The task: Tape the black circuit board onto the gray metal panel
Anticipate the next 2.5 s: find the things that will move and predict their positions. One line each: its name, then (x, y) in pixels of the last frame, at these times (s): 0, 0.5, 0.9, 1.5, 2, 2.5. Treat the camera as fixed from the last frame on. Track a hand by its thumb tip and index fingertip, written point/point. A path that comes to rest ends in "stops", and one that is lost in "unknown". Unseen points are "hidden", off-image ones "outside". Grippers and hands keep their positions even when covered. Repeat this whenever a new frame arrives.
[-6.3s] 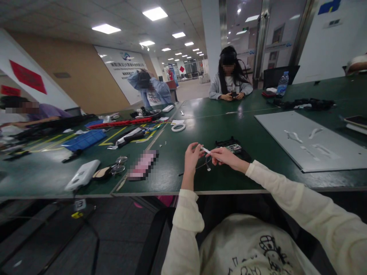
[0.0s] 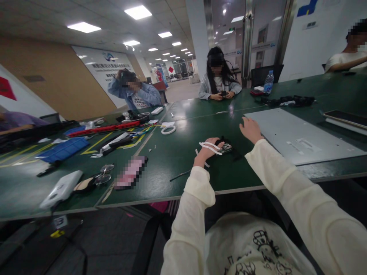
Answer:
black circuit board with wires: (226, 147) (225, 147) (225, 147) (222, 136) (224, 136) (220, 138)
gray metal panel: (298, 137) (298, 137) (295, 136) (267, 138) (234, 148) (228, 149)
white tape strip: (210, 149) (210, 150) (210, 149) (205, 146) stops
white tape strip: (213, 146) (212, 147) (213, 146) (206, 140) stops
left hand: (223, 143)/(221, 140) (227, 154)/(220, 141) (227, 153)/(222, 139) (224, 146)/(221, 130) (224, 144)/(220, 127) (221, 146)/(217, 131)
right hand: (241, 125)/(243, 120) (254, 129)/(258, 127) (249, 130)/(252, 127) (230, 142)/(230, 134) (219, 173)/(210, 161) (228, 156)/(221, 154)

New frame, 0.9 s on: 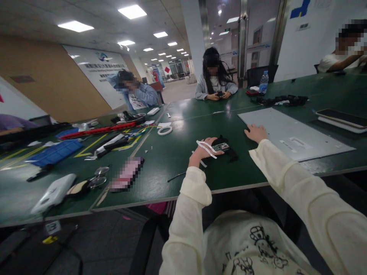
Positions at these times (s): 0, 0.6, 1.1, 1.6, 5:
black circuit board with wires: (221, 147) (218, 136) (220, 135) (217, 138) (215, 147)
gray metal panel: (288, 134) (261, 137) (229, 147) (224, 148) (223, 154)
white tape strip: (209, 147) (203, 141) (204, 141) (202, 143) (205, 148)
left hand: (223, 153)/(218, 139) (221, 146)/(217, 130) (220, 144)/(216, 128) (218, 146)/(213, 131) (218, 153)/(214, 139)
right hand: (245, 130)/(248, 127) (226, 141)/(226, 134) (216, 173)/(207, 161) (224, 156)/(217, 154) unknown

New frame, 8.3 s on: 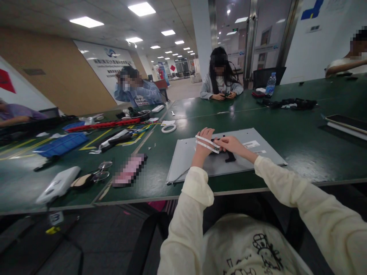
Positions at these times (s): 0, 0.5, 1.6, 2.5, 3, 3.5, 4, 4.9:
white tape strip: (207, 146) (204, 145) (213, 145) (214, 147) (211, 145) (226, 139) (232, 146) (235, 150)
white tape strip: (208, 141) (221, 128) (226, 139) stops
left hand: (215, 138)/(215, 131) (206, 136)/(206, 130) (219, 140)/(221, 139) (221, 142)/(221, 140) (212, 131)/(212, 129) (213, 127)/(219, 135) (222, 148)/(225, 144) (225, 153)/(225, 151)
right hand: (216, 143)/(220, 149) (228, 134)/(229, 138) (233, 142)/(234, 147) (234, 142)/(235, 140) (220, 147)/(221, 154) (232, 135)/(236, 141) (236, 145)/(239, 147) (237, 149)/(241, 149)

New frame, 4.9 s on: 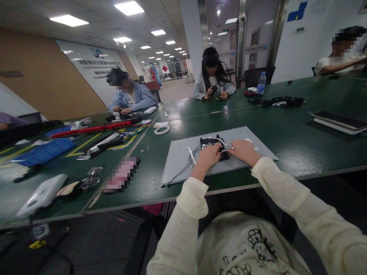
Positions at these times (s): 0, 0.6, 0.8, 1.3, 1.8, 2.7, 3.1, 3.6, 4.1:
white tape strip: (226, 149) (221, 152) (218, 155) stops
left hand: (218, 153)/(219, 150) (211, 152)/(213, 150) (196, 142)/(196, 139) (188, 148)/(188, 149) (187, 145)/(186, 146) (184, 151)/(186, 148) (190, 152)/(192, 151) (186, 151)/(188, 150) (182, 151)/(183, 147)
right hand: (230, 148)/(235, 148) (234, 144)/(235, 143) (232, 144)/(233, 144) (230, 142)/(230, 143) (222, 146)/(218, 143) (197, 177)/(192, 165) (198, 179)/(192, 166) (200, 180)/(194, 168) (205, 179)/(195, 164)

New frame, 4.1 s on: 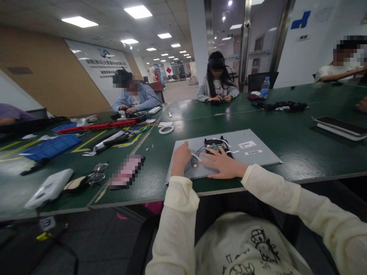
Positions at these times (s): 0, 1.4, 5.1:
black circuit board with wires: (217, 147) (278, 130) (279, 114)
gray metal panel: (222, 155) (291, 140) (303, 140)
white tape strip: (196, 157) (259, 123) hidden
white tape strip: (232, 152) (287, 133) hidden
white tape strip: (225, 142) (282, 124) hidden
right hand: (209, 177)/(200, 163) (249, 130)/(257, 127) (284, 116)/(287, 117)

